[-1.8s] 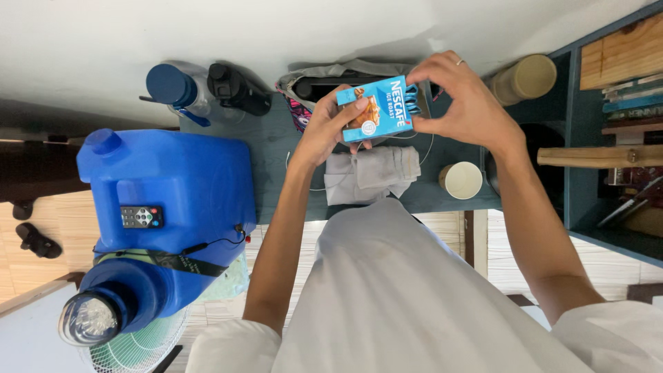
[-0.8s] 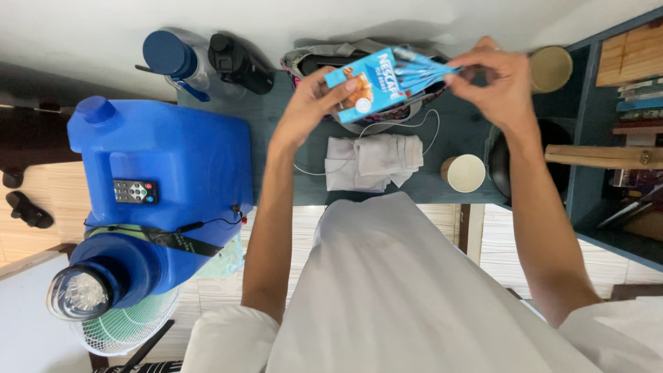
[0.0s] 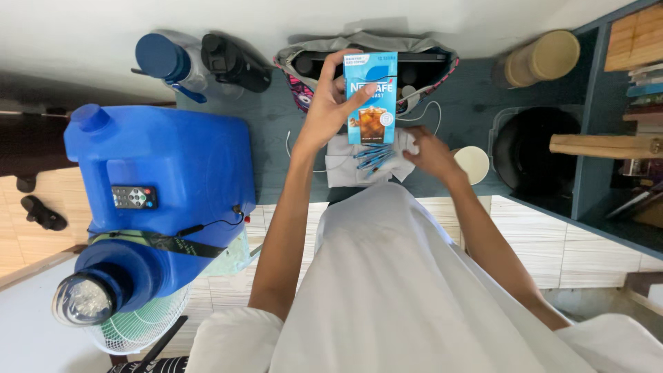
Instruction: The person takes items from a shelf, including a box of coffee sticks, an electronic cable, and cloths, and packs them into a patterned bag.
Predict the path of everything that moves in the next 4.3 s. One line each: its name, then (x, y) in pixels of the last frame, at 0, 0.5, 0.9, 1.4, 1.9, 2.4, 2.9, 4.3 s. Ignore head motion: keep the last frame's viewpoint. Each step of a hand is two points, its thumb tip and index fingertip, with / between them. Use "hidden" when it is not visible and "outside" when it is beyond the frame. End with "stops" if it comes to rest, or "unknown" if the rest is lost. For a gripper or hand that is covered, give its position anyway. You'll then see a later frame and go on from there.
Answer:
blue Nescafe box: (371, 106) (455, 119) (488, 75) (486, 91) stops
strip of blue coffee sticks: (372, 159) (372, 159) (372, 159) (372, 159) (378, 153) (384, 154) (416, 68) (437, 78)
left hand: (373, 90)/(357, 52) (463, 123)/(460, 68) (435, 105)/(442, 84) (391, 115)/(396, 96) (369, 166)/(369, 144) (386, 168)/(384, 143) (410, 121)/(413, 114) (429, 86)/(431, 75)
right hand: (404, 154)/(405, 131) (482, 116)/(476, 106) (497, 75)/(506, 79) (481, 96)/(511, 89) (387, 161)/(382, 142) (407, 152)/(399, 139) (442, 70)/(436, 64) (440, 82)/(433, 72)

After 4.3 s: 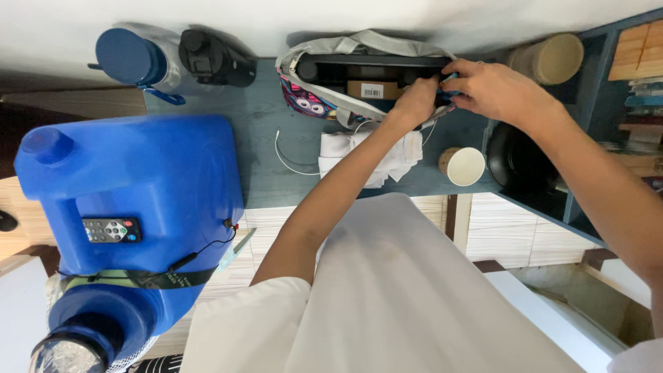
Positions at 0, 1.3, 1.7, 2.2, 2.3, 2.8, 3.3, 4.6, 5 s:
strip of blue coffee sticks: (443, 91) hidden (441, 81) (441, 94) (434, 95) (436, 99) (411, 101) (405, 117) (400, 114)
left hand: (432, 96)/(435, 84) (420, 142)/(418, 140) (440, 140)/(424, 120) (428, 92)/(425, 80) (438, 94)/(427, 76) (436, 103)/(435, 87) (429, 98)/(417, 69) (455, 135)/(454, 131) (450, 121)/(451, 117)
right hand: (454, 104)/(446, 92) (430, 120)/(418, 102) (434, 99)/(428, 68) (470, 100)/(491, 58) (475, 103)/(494, 62) (486, 96)/(490, 73) (439, 140)/(447, 125) (467, 111)/(457, 132) (473, 106)/(453, 126)

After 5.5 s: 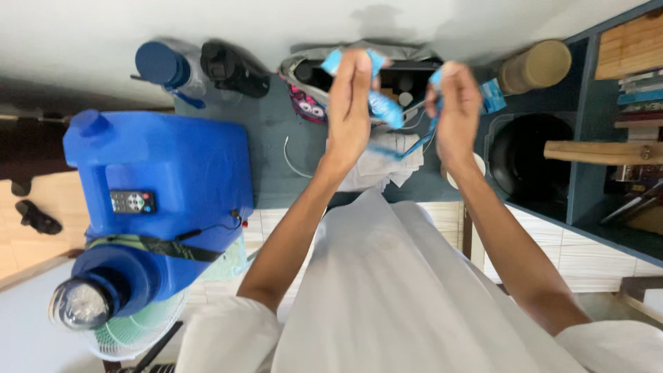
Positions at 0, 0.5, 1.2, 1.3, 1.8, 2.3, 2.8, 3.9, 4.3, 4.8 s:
blue Nescafe box: (491, 95) (491, 95) (491, 95) (491, 95) (491, 95) (496, 92) (479, 114) (505, 99) (509, 94) (520, 89)
strip of blue coffee sticks: (371, 91) (404, 69) (367, 133) stops
short strip of blue coffee sticks: (425, 133) (423, 88) (472, 97) (478, 93) (531, 113) (529, 114) (537, 96) (524, 84) (533, 89) hidden
left hand: (366, 61)/(382, 61) (412, 67)/(386, 19) (471, 118)/(460, 100) (472, 122)/(460, 103) (472, 101)/(473, 74) (500, 85)/(489, 75) (506, 68)/(489, 77) (511, 53)/(506, 53) (502, 54)/(505, 58) (505, 70)/(512, 52)
right hand: (453, 73)/(440, 84) (461, 82)/(449, 63) (475, 73)/(482, 84) (482, 71)/(492, 77) (529, 105)/(529, 106) (533, 110)/(529, 107) (545, 90)/(538, 92) (512, 108)/(535, 83) (513, 109)/(530, 87) (520, 106)/(539, 82)

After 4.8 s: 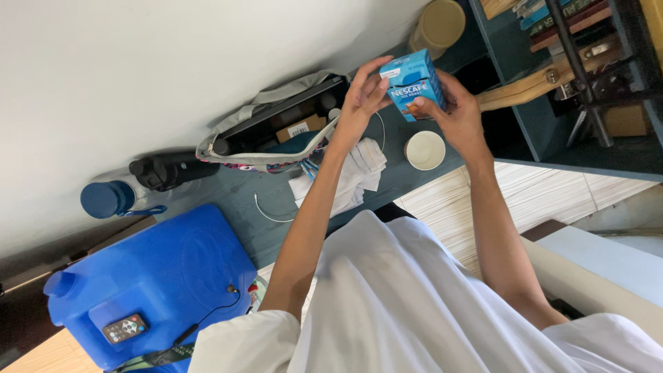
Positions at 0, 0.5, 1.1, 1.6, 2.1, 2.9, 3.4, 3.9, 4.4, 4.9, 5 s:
blue Nescafe box: (413, 87) (409, 111) (416, 45) (410, 44) (405, 50) stops
strip of blue coffee sticks: (309, 168) (309, 168) (309, 168) (309, 168) (309, 168) (310, 175) (329, 169) (321, 113) (310, 115) (325, 123) (325, 126)
patterned bag with grey handles: (276, 125) (276, 125) (276, 125) (276, 125) (276, 125) (276, 125) (276, 125) (274, 133) (286, 129) (292, 137) (294, 138)
left hand: (385, 82)/(388, 60) (400, 106)/(405, 79) (407, 69)/(398, 44) (407, 63)/(400, 52) (407, 68)/(402, 51) (326, 180)/(309, 177) (338, 181)/(327, 179) (330, 128)/(310, 115) (339, 152)/(339, 146) (343, 169)/(344, 161) (344, 169)/(345, 163)
right hand: (418, 104)/(427, 73) (418, 113)/(422, 85) (410, 69)/(430, 53) (419, 67)/(420, 59) (417, 73)/(417, 67) (316, 178)/(323, 163) (327, 169)/(335, 165) (322, 108)/(326, 102) (322, 115)/(320, 106) (345, 127)/(344, 123) (338, 130)/(340, 127)

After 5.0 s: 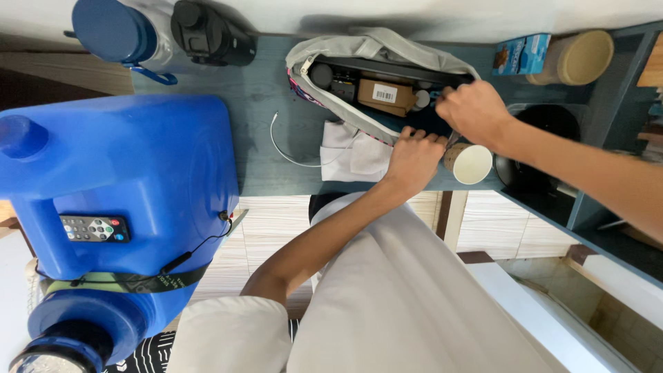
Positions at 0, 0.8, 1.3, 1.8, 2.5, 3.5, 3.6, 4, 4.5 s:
strip of blue coffee sticks: (436, 97) (437, 100) (438, 102) (438, 102) hidden hidden hidden hidden (452, 98)
left hand: (429, 155)/(435, 150) (426, 156)/(429, 153) (421, 161)/(429, 154) (434, 108)/(429, 97) (425, 99)/(428, 97) (444, 99)/(436, 93) (443, 98)/(437, 93) (444, 97)/(437, 93) (424, 96)/(430, 87)
right hand: (448, 111)/(450, 108) (436, 121)/(439, 122) (480, 115)/(476, 99) (470, 117)/(470, 141) (467, 124)/(467, 154) (468, 126)/(466, 156) (467, 126)/(465, 156) stops

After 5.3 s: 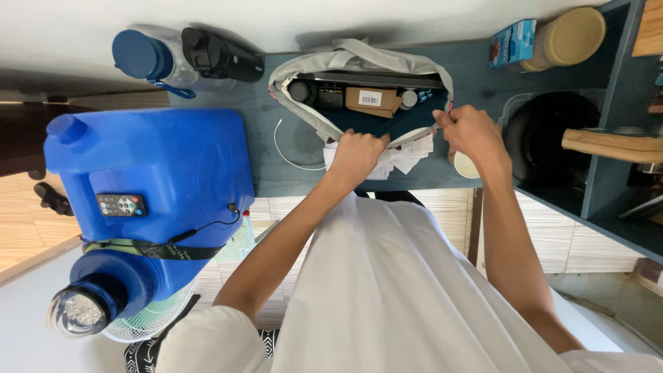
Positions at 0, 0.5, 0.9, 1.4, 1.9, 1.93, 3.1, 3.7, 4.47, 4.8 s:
white charging cable: (311, 169) (311, 169) (311, 169) (311, 169) (311, 169) (311, 169) (311, 169) (351, 128) (296, 78) (305, 225)
left hand: (373, 148)/(382, 141) (375, 149)/(383, 145) (375, 153)/(379, 146) (291, 57)/(273, 42) (264, 50)/(266, 51) (262, 49)/(264, 50) (262, 84)/(264, 77) (344, 156)/(341, 150) (16, 167)/(27, 171) (210, 282)/(253, 243)
right hand: (436, 112)/(447, 138) (427, 106)/(444, 125) (375, 108)/(385, 109) (428, 88)/(435, 83) (451, 62)/(467, 90) (452, 60)/(467, 88) (452, 58)/(456, 85) (395, 129)/(395, 115) (404, 121)/(406, 162) (296, 285)/(328, 277)

